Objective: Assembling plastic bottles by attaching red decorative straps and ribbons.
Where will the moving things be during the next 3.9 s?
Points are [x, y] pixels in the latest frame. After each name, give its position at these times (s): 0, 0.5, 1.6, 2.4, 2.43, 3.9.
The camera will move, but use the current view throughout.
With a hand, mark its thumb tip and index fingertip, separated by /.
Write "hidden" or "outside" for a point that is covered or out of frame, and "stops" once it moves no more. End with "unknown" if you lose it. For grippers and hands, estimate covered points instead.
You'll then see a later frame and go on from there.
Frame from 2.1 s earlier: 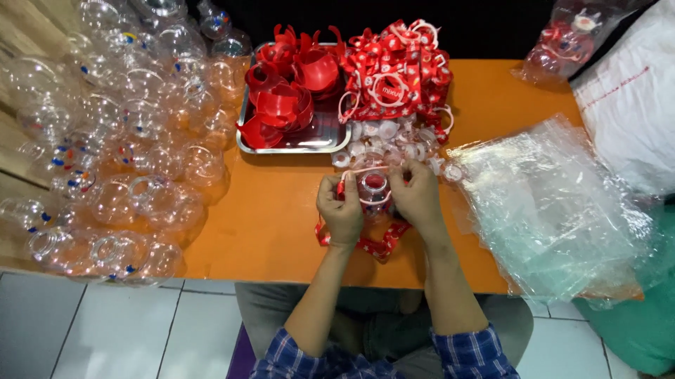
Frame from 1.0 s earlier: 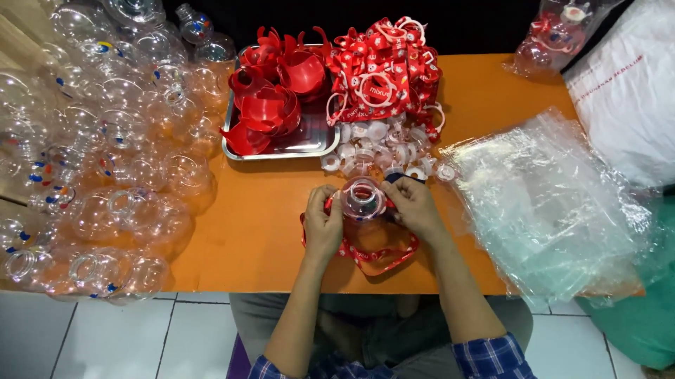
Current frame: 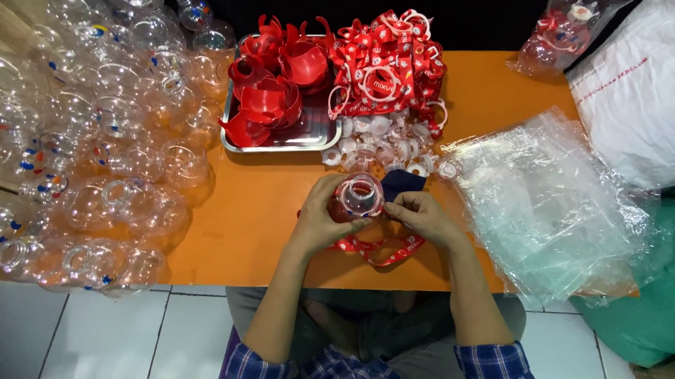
clear plastic bottle with red cape: [359, 199] [358, 197] [352, 197] [356, 206] [356, 205] [342, 194]
red printed lanyard with white ring: [374, 246] [373, 239] [348, 245] [355, 247] stops
left hand: [369, 227]/[352, 177] [361, 223]/[346, 178] [322, 206]/[326, 210] [333, 188]/[331, 205] [331, 187]/[330, 202] [364, 211]/[338, 174]
right hand: [382, 205]/[391, 217] [397, 180]/[391, 190] [333, 227]/[355, 162] [381, 194]/[378, 208] [381, 194]/[378, 207] [386, 175]/[405, 157]

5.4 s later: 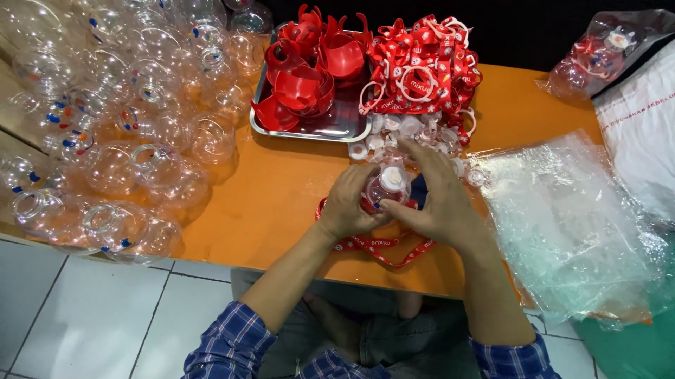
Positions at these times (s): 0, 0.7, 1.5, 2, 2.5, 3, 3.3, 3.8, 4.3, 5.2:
clear plastic bottle with red cape: [386, 191] [387, 191] [388, 189] [387, 188] [379, 196] [398, 207] [396, 203] [398, 192] stops
red printed lanyard with white ring: [374, 243] [374, 243] [374, 243] [374, 243] [362, 243] [401, 263] [395, 259] [395, 257] [409, 255] [459, 259]
white bottle cap: [392, 178] [394, 179] [393, 179] [393, 175] [377, 165] [384, 188] [388, 201] [395, 224] hidden hidden
left hand: [395, 205]/[383, 168] [399, 211]/[384, 169] [400, 209]/[384, 167] [400, 206]/[382, 165] [402, 205]/[382, 169] [408, 249]/[393, 163] [397, 200]/[385, 184] [388, 184]/[367, 208] [407, 223]/[385, 185] [474, 300]/[462, 265]
right hand: [382, 206]/[396, 142] [389, 193]/[386, 152] [371, 197]/[399, 131] [378, 195]/[411, 141] [368, 239]/[404, 171] [424, 198]/[408, 182] [422, 203]/[409, 217] [431, 180]/[418, 218] [439, 193]/[415, 208] [542, 237]/[549, 219]

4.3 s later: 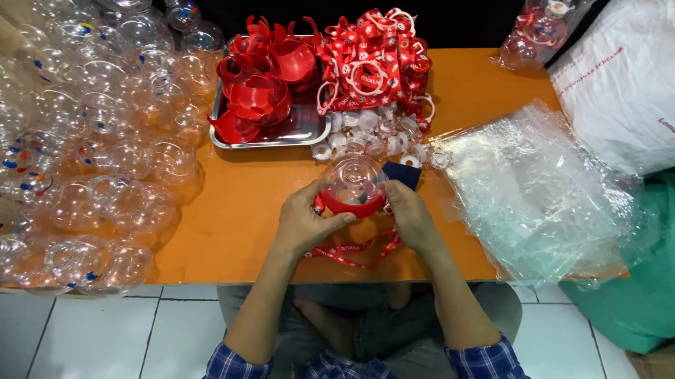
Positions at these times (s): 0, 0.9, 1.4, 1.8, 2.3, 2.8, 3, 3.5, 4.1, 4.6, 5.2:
red printed lanyard with white ring: [355, 247] [330, 232] stops
clear plastic bag: hidden [509, 172] [443, 171] [435, 174] [417, 193] [437, 253] [441, 243] [443, 261] [424, 253] [398, 304] [396, 292]
left hand: [361, 216]/[339, 181] [434, 281]/[424, 249] [416, 226]/[429, 198] [389, 211]/[413, 186] [370, 233]/[393, 211] [434, 296]/[435, 253] [442, 338]/[443, 274] [419, 269]/[379, 202] [382, 268]/[390, 244] [379, 285]/[381, 259] [372, 256]/[375, 247]
right hand: [389, 181]/[372, 199] [494, 209]/[500, 191] [437, 248]/[439, 230] [476, 234]/[477, 226] [541, 233]/[542, 220] [427, 345]/[442, 240] [453, 276]/[450, 245] [485, 259]/[455, 240] [461, 246]/[486, 214] [401, 244]/[394, 240] [423, 219]/[416, 222]

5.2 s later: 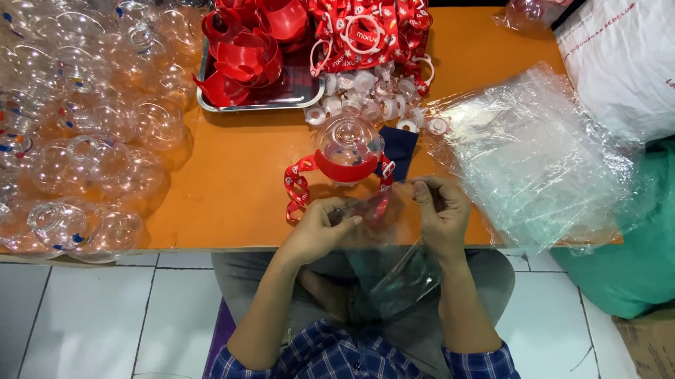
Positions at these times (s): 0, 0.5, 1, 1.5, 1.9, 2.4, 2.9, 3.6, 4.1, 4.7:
clear plastic bag: [390, 253] [405, 216] [408, 30] [353, 77] [356, 81] [355, 85] [356, 86] [355, 91] [355, 87] [356, 86]
left hand: [367, 217]/[370, 209] [381, 212]/[387, 211] [347, 27]/outside [335, 56]/[341, 39] [350, 44]/[357, 43] [366, 62]/[359, 41] [363, 61]/[363, 45] [355, 60]/[357, 55] [330, 49]/[340, 38] [332, 55]/[334, 40]
right hand: [419, 179]/[412, 183] [443, 160]/[435, 161] [347, 111]/[420, 4] [374, 64]/[362, 57] [373, 66]/[372, 39] [367, 57]/[357, 50] [370, 59]/[359, 54] [360, 70]/[354, 60] [380, 58]/[371, 55] [388, 55]/[381, 51]

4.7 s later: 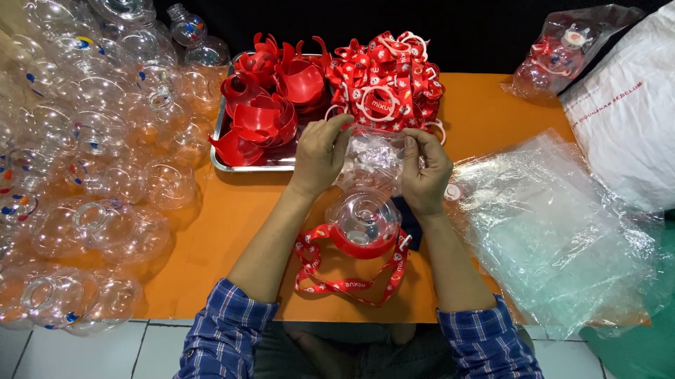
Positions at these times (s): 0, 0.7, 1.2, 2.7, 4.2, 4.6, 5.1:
clear plastic bag: [374, 162] [375, 160] [383, 154] [380, 145] [379, 276] [372, 298] [367, 296]
left hand: [350, 131]/[353, 118] [342, 130]/[346, 128] [360, 144]/[355, 134] [365, 141]/[362, 126] [340, 230]/[332, 228] [327, 228]/[329, 231] [322, 244]/[319, 245]
right hand: [408, 136]/[401, 131] [419, 136]/[410, 130] [433, 132]/[424, 127] [420, 149]/[413, 146] [432, 241]/[428, 236] [429, 246]/[427, 243] [414, 251]/[411, 247]

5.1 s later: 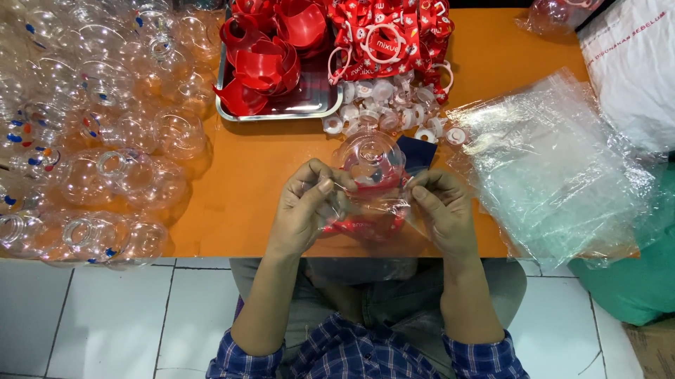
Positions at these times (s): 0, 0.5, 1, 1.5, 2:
clear plastic bag: [371, 228] [368, 226] [392, 235] [394, 258] [370, 235]
left hand: [329, 182]/[326, 184] [334, 183]/[333, 185] [380, 219]/[390, 196] [382, 207]/[380, 166] [375, 211]/[371, 198]
right hand: [416, 189]/[413, 185] [426, 178]/[415, 182] [420, 209]/[411, 207] [397, 213]/[387, 180] [394, 208]/[388, 202]

